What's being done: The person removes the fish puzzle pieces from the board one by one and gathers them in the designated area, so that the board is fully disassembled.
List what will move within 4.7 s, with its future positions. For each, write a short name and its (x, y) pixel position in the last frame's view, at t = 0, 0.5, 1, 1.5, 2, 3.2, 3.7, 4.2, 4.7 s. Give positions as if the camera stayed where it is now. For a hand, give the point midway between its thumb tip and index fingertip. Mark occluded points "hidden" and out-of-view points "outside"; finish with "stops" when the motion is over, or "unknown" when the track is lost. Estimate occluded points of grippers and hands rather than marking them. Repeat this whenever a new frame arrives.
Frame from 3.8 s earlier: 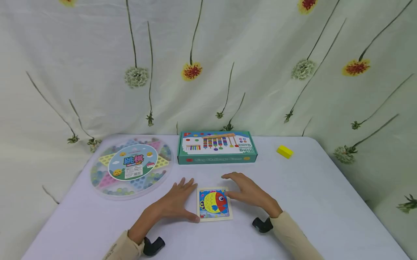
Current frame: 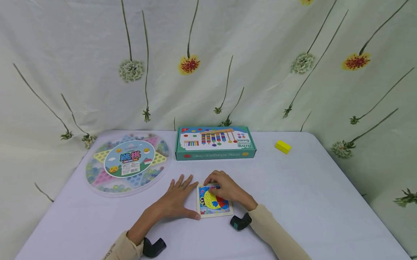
blue corner puzzle piece with yellow patch: (204, 191) (204, 190) (204, 190) (204, 190) (218, 183) (242, 186) (241, 187) hidden hidden
right hand: (198, 188) (198, 187) (198, 187) (198, 186) (213, 180) (236, 183) (233, 180) (208, 183) (203, 189)

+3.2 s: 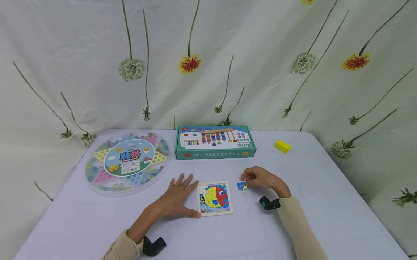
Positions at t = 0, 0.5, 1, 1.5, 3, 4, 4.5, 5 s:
right hand: (236, 183) (233, 179) (208, 183) (203, 188) stops

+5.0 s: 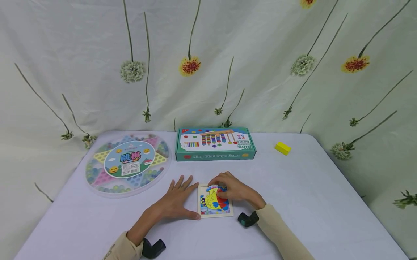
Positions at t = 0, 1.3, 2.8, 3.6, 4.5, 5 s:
yellow, red and blue edge puzzle piece: (212, 189) (213, 189) (247, 183) (255, 187) stops
right hand: (205, 190) (206, 187) (241, 181) (249, 185) stops

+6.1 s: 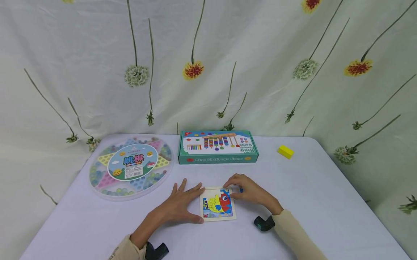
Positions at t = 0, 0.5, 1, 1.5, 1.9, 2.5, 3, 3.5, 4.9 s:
blue and red corner puzzle piece: (224, 193) (225, 193) (225, 193) (224, 193) (224, 193) (225, 192) (225, 192) (224, 191) (263, 184)
right hand: (218, 192) (215, 197) (215, 197) (215, 198) (215, 195) (214, 194) (216, 192) (216, 192) (255, 184)

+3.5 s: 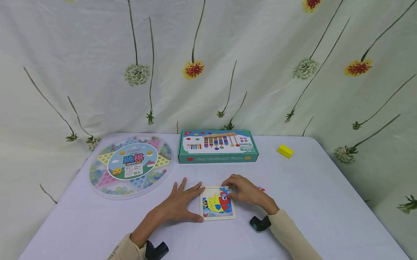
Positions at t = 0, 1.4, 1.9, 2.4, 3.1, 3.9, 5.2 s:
blue and red corner puzzle piece: (224, 191) (263, 183) (270, 187) stops
right hand: (216, 191) (255, 183) (262, 185) (262, 187) (263, 187) (262, 185) (206, 195)

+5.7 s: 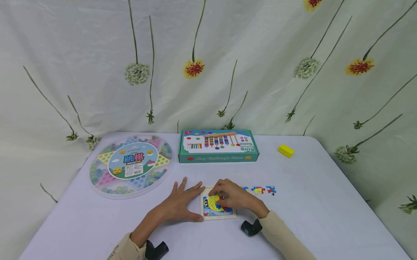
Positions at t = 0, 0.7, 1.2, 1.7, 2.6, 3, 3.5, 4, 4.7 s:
blue and yellow fish-tail puzzle piece: (208, 201) (208, 201) (209, 201) (208, 201) (209, 200) (208, 199) (209, 201) (211, 200) (231, 197)
right hand: (204, 199) (205, 200) (205, 200) (204, 200) (203, 199) (203, 199) (203, 200) (206, 199) (227, 197)

